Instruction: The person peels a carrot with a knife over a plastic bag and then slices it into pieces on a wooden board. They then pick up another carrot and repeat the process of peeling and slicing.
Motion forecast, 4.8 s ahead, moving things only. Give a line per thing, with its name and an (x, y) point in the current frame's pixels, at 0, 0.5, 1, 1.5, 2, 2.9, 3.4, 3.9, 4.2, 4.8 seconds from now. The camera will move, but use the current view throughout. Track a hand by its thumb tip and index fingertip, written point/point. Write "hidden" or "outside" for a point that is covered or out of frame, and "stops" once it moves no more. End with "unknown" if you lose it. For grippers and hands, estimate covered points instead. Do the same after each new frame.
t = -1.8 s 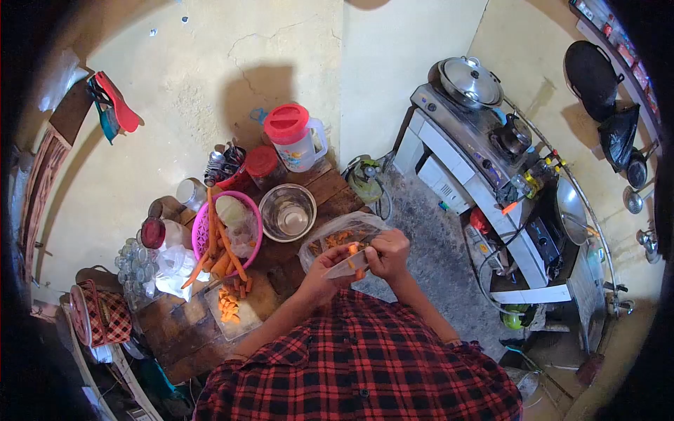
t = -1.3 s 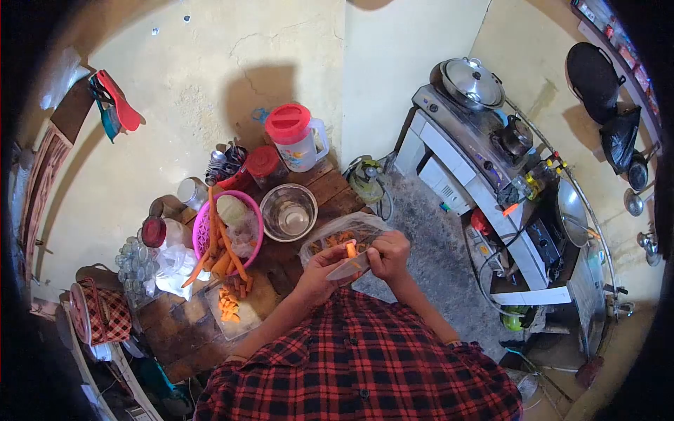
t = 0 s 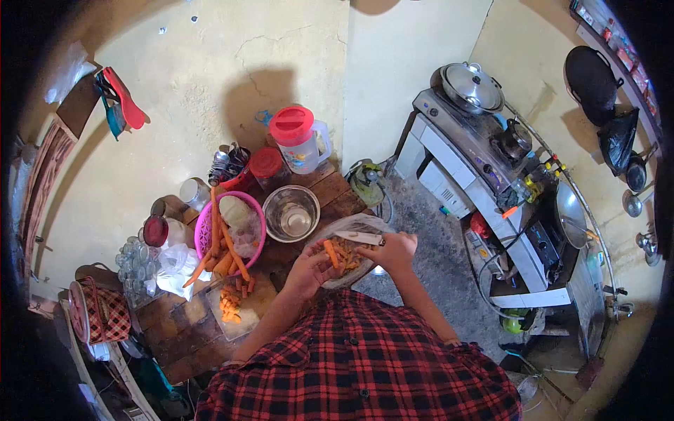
kitchen knife: (366, 238) (355, 258) (348, 267) (353, 270) (354, 268) (357, 266) (358, 261) (357, 264) stops
short carrot piece: (332, 254) (337, 247) (341, 247) (343, 250) (349, 252) (347, 249) (349, 249) (349, 250) (351, 251) (357, 258)
left hand: (327, 255)/(328, 242) (330, 251)/(333, 237) (339, 258)/(340, 239) (340, 260)/(340, 243) (345, 263)/(346, 246) (343, 259)/(344, 243) (344, 257)/(347, 245) (343, 258)/(345, 245) (346, 262)/(346, 247) (354, 272)/(352, 248)
right hand: (360, 248)/(387, 244) (366, 247)/(378, 253) stops

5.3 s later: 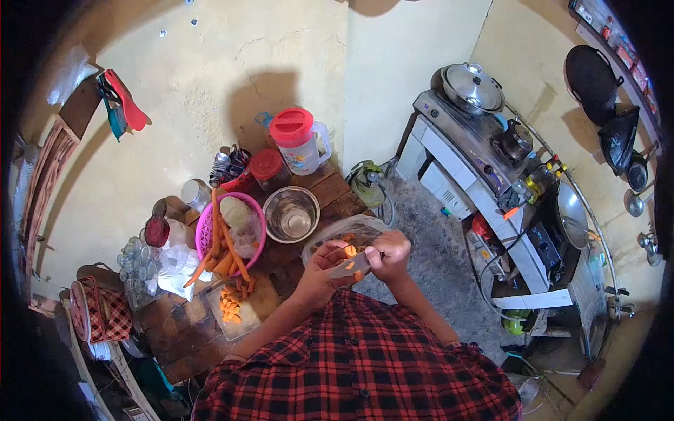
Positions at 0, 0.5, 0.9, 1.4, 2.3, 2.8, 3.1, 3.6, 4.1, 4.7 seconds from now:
kitchen knife: (353, 265) (354, 268) (352, 269) (348, 269) (384, 253) (361, 265) (357, 269) (361, 268) (356, 271) (356, 270)
short carrot piece: (353, 257) (356, 262) (356, 263) (356, 266) (343, 259) (340, 241) (340, 246) (345, 248) (352, 252) (362, 266)
left hand: (350, 266)/(346, 244) (352, 272)/(347, 250) (352, 272)/(347, 248) (351, 274)/(347, 250) (351, 269)/(348, 235) (337, 248)/(341, 226) (335, 253)/(335, 225) (342, 257)/(342, 228) (350, 262)/(350, 234) (358, 273)/(359, 248)
right hand: (367, 248)/(383, 255) (367, 248)/(382, 255) (365, 251)/(380, 256) (361, 249)/(375, 255) (401, 257)/(407, 262) (376, 255)/(385, 262) (376, 256)/(391, 262) stops

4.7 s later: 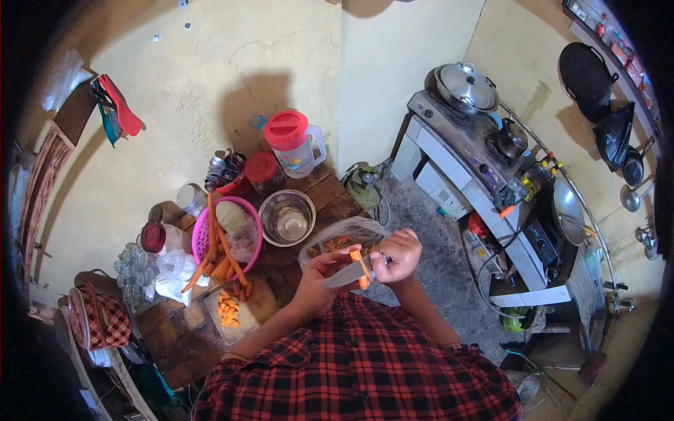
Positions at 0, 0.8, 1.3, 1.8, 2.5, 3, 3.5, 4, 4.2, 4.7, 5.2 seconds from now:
kitchen knife: (353, 273) (349, 254) (350, 261) (344, 261) (365, 243) (361, 244) (362, 245) (356, 272) stops
short carrot piece: (359, 268) (359, 272) (348, 256) (353, 264) (325, 251) (324, 246) (321, 244) (333, 248) (333, 249) stops
left hand: (355, 276)/(356, 251) (354, 268)/(355, 250) (346, 270)/(345, 248) (348, 263)/(347, 246) (320, 253)/(320, 234) (319, 248)/(319, 227) (317, 250)/(316, 226) (329, 256)/(325, 231) (329, 255)/(325, 230) (331, 259)/(325, 231) (334, 264)/(329, 235)
right hand: (371, 256)/(388, 259) (369, 244)/(382, 248) (367, 245)/(380, 252) (362, 244)/(376, 251) (358, 251)/(387, 250) (362, 243)/(386, 244) (374, 231)/(380, 246) (374, 248)/(384, 256) (370, 251)/(388, 260) stops

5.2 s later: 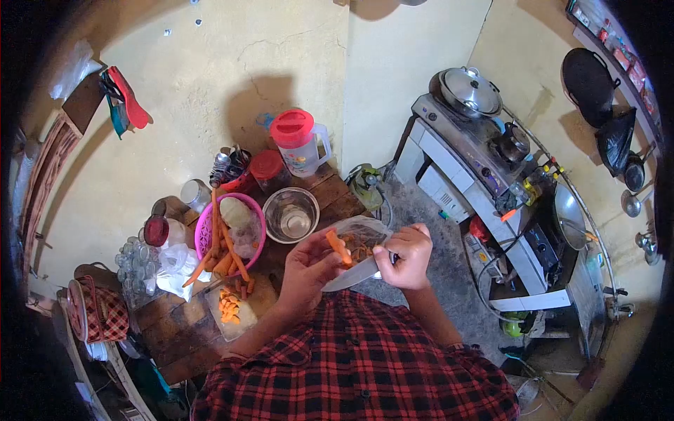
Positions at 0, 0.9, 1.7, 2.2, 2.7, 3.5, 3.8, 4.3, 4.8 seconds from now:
kitchen knife: (359, 272) (355, 275) (354, 273) (355, 274) (352, 274) (344, 264) (338, 255) (351, 235) (372, 242)
short carrot piece: (339, 247) (341, 249) (345, 250) (350, 253) (355, 259) (358, 263) (355, 260) (345, 265) (343, 265)
left hand: (339, 257)/(334, 229) (340, 257)/(335, 228) (345, 262)/(341, 234) (348, 266)/(348, 240) (350, 270)/(350, 245) (357, 278)/(353, 247) (350, 261)/(347, 241) (344, 270)/(340, 241) (347, 266)/(336, 235)
right hand: (375, 248)/(392, 258) (369, 253)/(385, 261) (369, 249)/(383, 258) (369, 249)/(381, 258) (369, 246)/(384, 256) (361, 235)/(372, 246) (352, 232)/(363, 241) (367, 228)/(375, 237) (388, 241)/(396, 248)

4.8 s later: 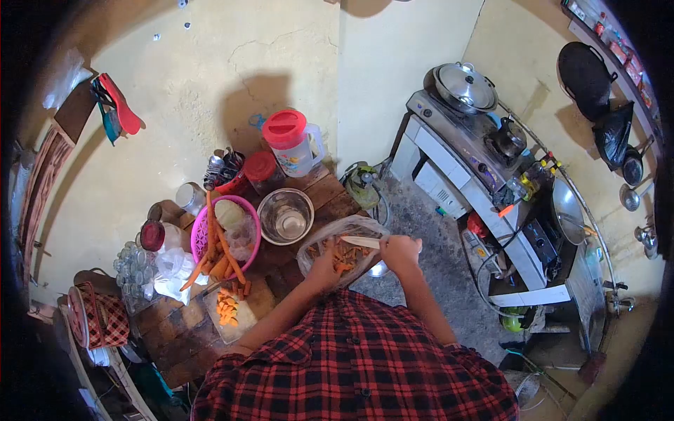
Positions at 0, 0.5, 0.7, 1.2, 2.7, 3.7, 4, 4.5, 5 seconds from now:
kitchen knife: (368, 242) (355, 248) (349, 264) (349, 272) (347, 268) (345, 272) stops
short carrot piece: (338, 265) (333, 244) (331, 244) (330, 248) (329, 246) (333, 248) (335, 250) (340, 252) (343, 254)
left hand: (343, 266)/(331, 235) (328, 246)/(330, 230) (325, 251)/(328, 230) (328, 255)/(325, 225) (329, 256)/(323, 227) (333, 259)/(328, 229) (334, 262)/(330, 231) (338, 265)/(336, 237) (341, 266)/(340, 237)
right hand: (383, 241)/(392, 248) (368, 239)/(376, 250) (361, 250)/(377, 257) (363, 256)/(380, 259) stops

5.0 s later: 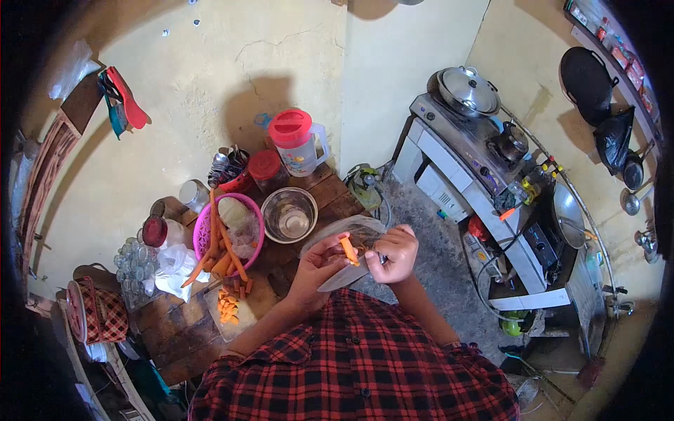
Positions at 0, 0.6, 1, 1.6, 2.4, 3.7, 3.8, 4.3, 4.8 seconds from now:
kitchen knife: (352, 273) (352, 274) (355, 266) (345, 264) (366, 232) (351, 265) (354, 261) stops
short carrot piece: (349, 250) (351, 252) (355, 261) (358, 265) (327, 242) (350, 256) (351, 259) (347, 255) (351, 260)
left hand: (347, 262)/(346, 234) (348, 263)/(347, 237) (351, 269)/(350, 241) (356, 272)/(353, 244) (324, 248)/(320, 225) (349, 269)/(348, 235) (351, 274)/(350, 236) (344, 262)/(345, 233) (351, 270)/(350, 236)
right hand: (366, 253)/(384, 257) (367, 253)/(383, 256) (370, 248)/(385, 252) (362, 244)/(373, 249) (356, 249)/(383, 240) (371, 243)/(385, 254) (371, 242)/(385, 252) (368, 244)/(381, 253) (364, 239)/(375, 246)

